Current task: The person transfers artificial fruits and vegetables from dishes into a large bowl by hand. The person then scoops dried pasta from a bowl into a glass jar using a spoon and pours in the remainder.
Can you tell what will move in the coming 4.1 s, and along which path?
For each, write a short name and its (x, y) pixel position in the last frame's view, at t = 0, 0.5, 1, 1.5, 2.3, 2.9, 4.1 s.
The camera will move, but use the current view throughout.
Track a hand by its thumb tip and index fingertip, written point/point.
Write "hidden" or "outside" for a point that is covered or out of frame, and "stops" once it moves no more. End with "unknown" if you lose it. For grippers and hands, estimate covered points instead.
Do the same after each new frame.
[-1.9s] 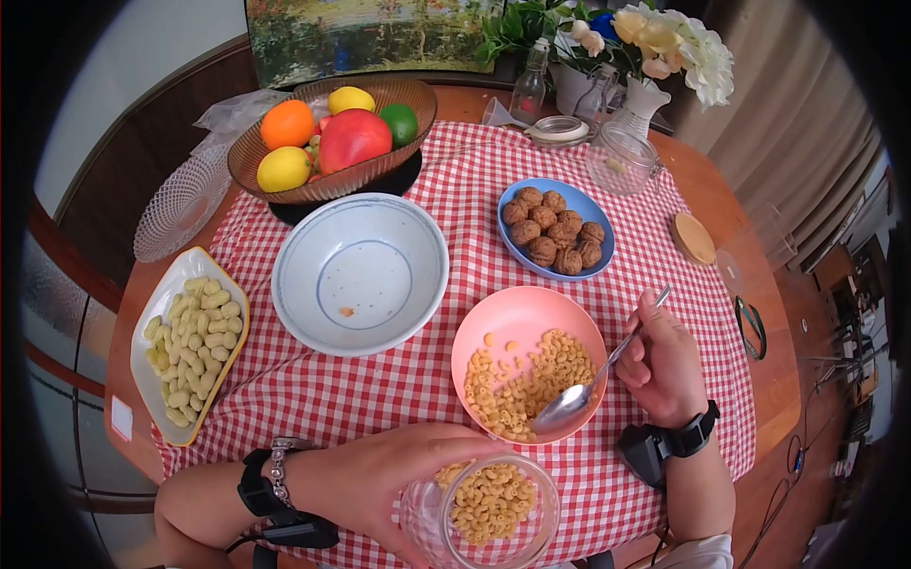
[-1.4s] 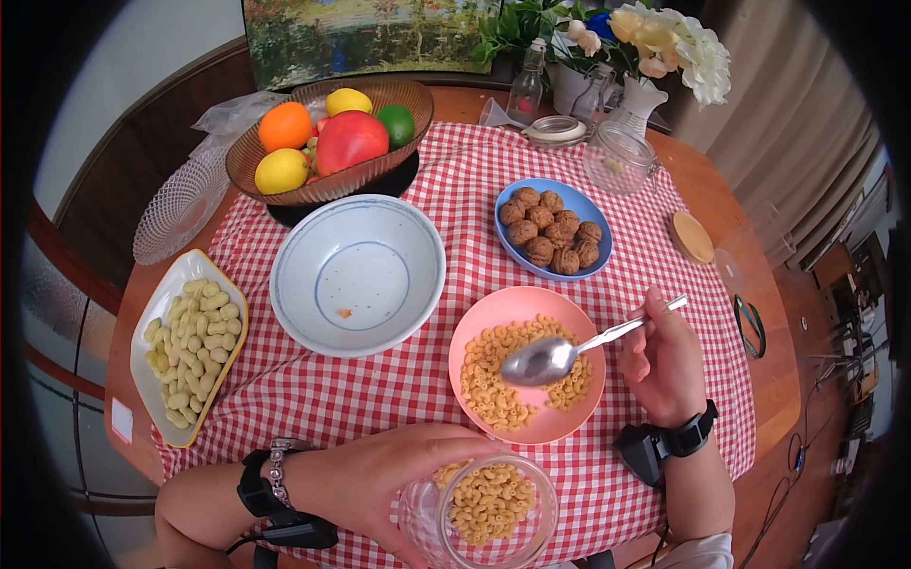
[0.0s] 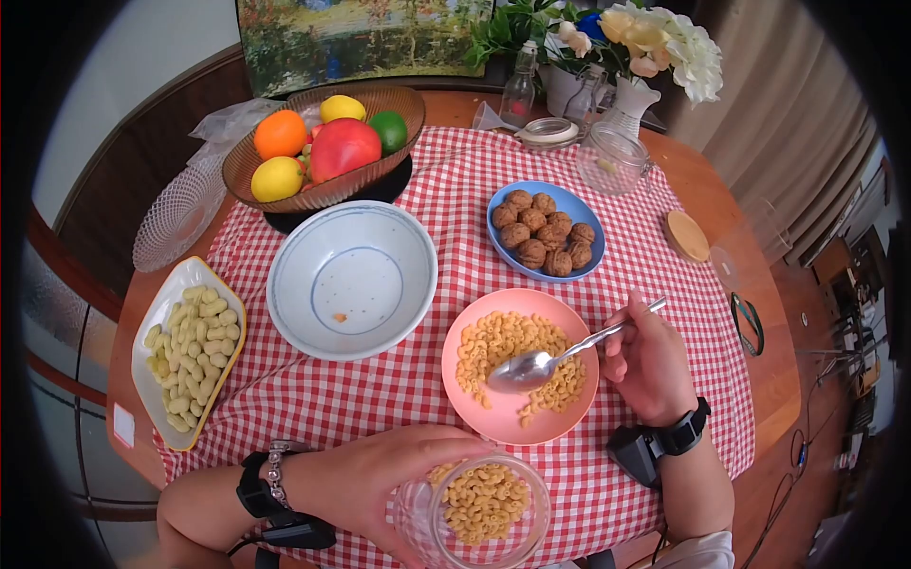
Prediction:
metal spoon: (574, 350) (592, 326) (579, 368) (573, 348) (572, 334) (572, 329) (591, 416)
clear glass jar with pasta: (475, 512) (474, 510) (475, 511) hidden hidden hidden (481, 487)
right hand: (639, 295)/(615, 322) (663, 291)/(641, 311) (629, 301)/(614, 331) (634, 304)/(617, 319) (633, 300)/(610, 316) (636, 298)/(611, 311) (659, 324)/(628, 361)

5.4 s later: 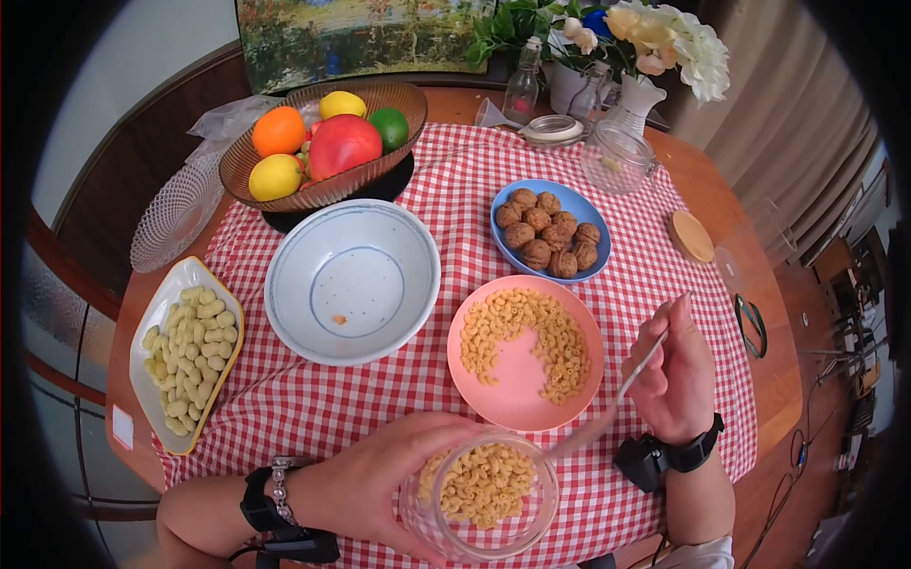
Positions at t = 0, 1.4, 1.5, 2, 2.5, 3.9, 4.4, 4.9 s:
metal spoon: (616, 397) (602, 328) (597, 324) (588, 324) (594, 355) (584, 437) (597, 364) (570, 357)
right hand: (680, 303)/(658, 334) (675, 292)/(652, 304) (669, 294)/(646, 304) (659, 298)/(631, 308) (676, 297)/(652, 314) (668, 357)/(628, 384) (688, 297)/(657, 317) (639, 302)/(614, 327)

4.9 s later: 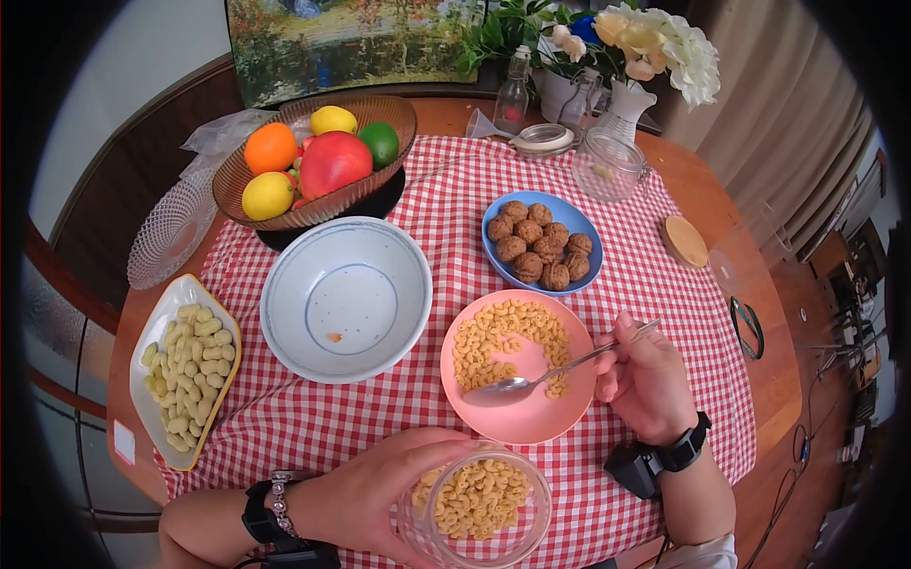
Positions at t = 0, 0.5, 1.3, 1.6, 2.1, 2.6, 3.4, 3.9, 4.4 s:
metal spoon: (564, 368) (576, 340) (590, 365) (588, 360) (582, 336) (574, 331) (574, 334) (586, 389) (576, 450)
right hand: (632, 312)/(607, 338) (646, 307)/(621, 325) (657, 306)/(641, 329) (653, 307)/(638, 331) (648, 307)/(629, 319) (633, 313)/(610, 320) (646, 309)/(616, 320) (670, 314)/(643, 340) (654, 354)/(620, 395)

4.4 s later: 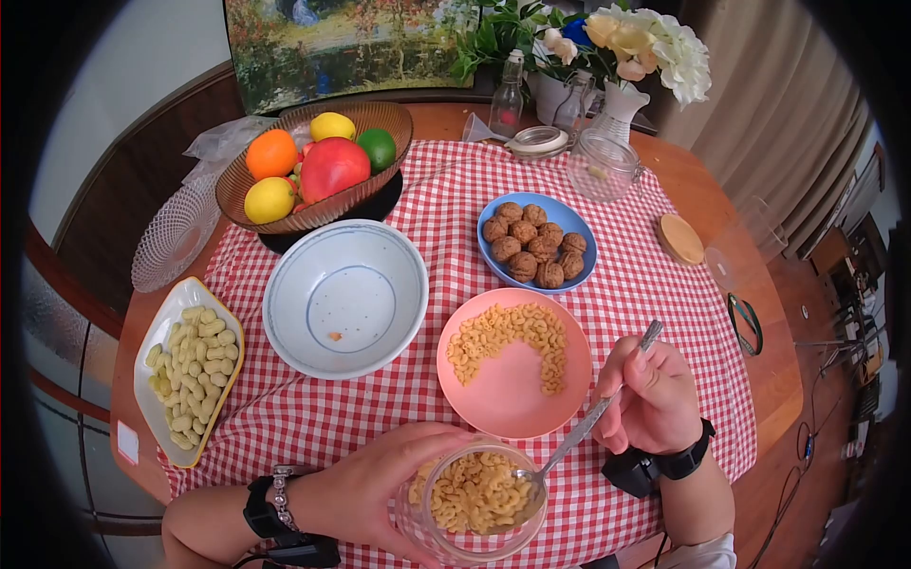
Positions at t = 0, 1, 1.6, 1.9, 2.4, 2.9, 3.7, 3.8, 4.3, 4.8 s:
metal spoon: (569, 442) (597, 301) (570, 317) (563, 337) (591, 311) (584, 346) (584, 357) (588, 361) (573, 441) (577, 356)
right hand: (644, 346)/(612, 387) (682, 293)/(646, 298) (639, 301)/(607, 310) (641, 301)/(613, 319) (668, 292)/(638, 303) (650, 294)/(627, 317) (650, 299)/(629, 323) (663, 296)/(639, 321) (648, 353)/(618, 397) (675, 304)/(644, 333)

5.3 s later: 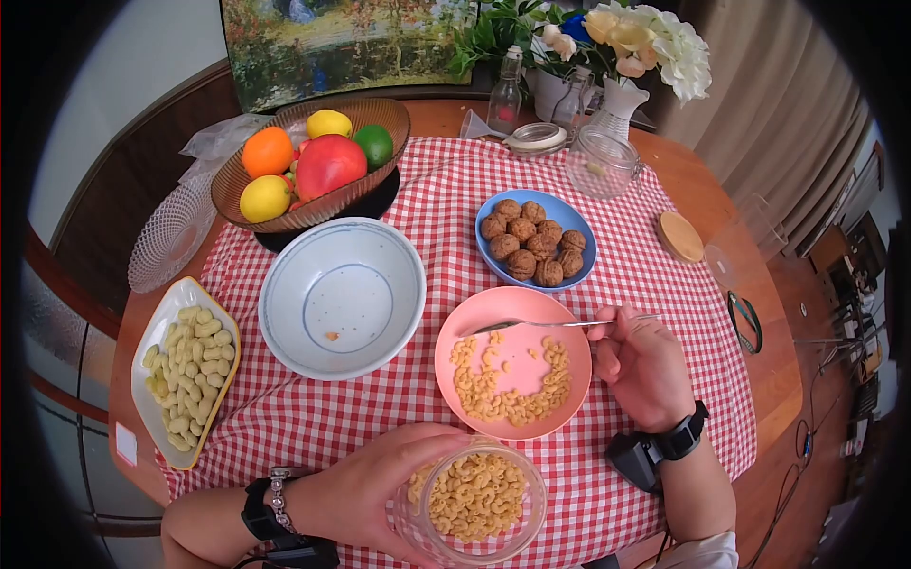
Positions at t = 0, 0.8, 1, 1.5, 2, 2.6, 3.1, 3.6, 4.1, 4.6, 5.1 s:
metal spoon: (555, 324) (568, 315) (571, 326) (569, 364) (581, 354) (576, 423) (583, 382) (564, 347) (571, 368) (581, 382) (599, 331)
right hand: (631, 304)/(602, 316) (645, 297)/(618, 309) (641, 297)/(616, 311) (627, 305)/(606, 330) (649, 296)/(628, 318) (656, 332)/(622, 375) (673, 306)/(641, 348) (635, 299)/(608, 322) (629, 304)/(611, 334) (670, 304)/(643, 334) (693, 291)/(656, 311)

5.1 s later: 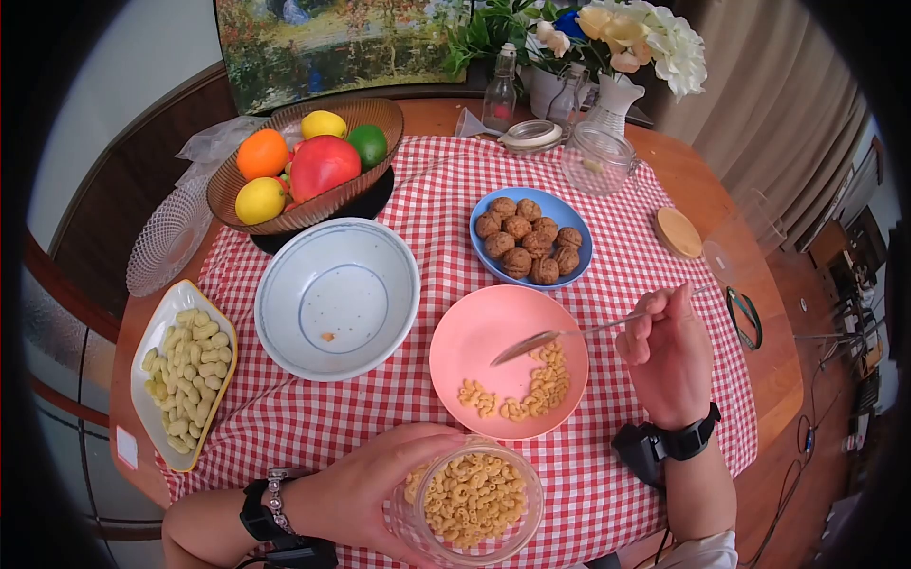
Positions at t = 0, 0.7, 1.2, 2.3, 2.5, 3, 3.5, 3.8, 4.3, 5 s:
metal spoon: (595, 329) (626, 338) (575, 364) (565, 339) (549, 337) (555, 356) (569, 366) (575, 358) (583, 398) (591, 341)
right hand: (690, 287)/(653, 308) (697, 284)/(665, 323) (629, 302)/(608, 334) (668, 295)/(629, 315) (635, 301)/(599, 321) (623, 303)/(604, 328) (625, 298)/(606, 328) (638, 293)/(617, 321) (695, 324)/(652, 363) (658, 285)/(635, 312)

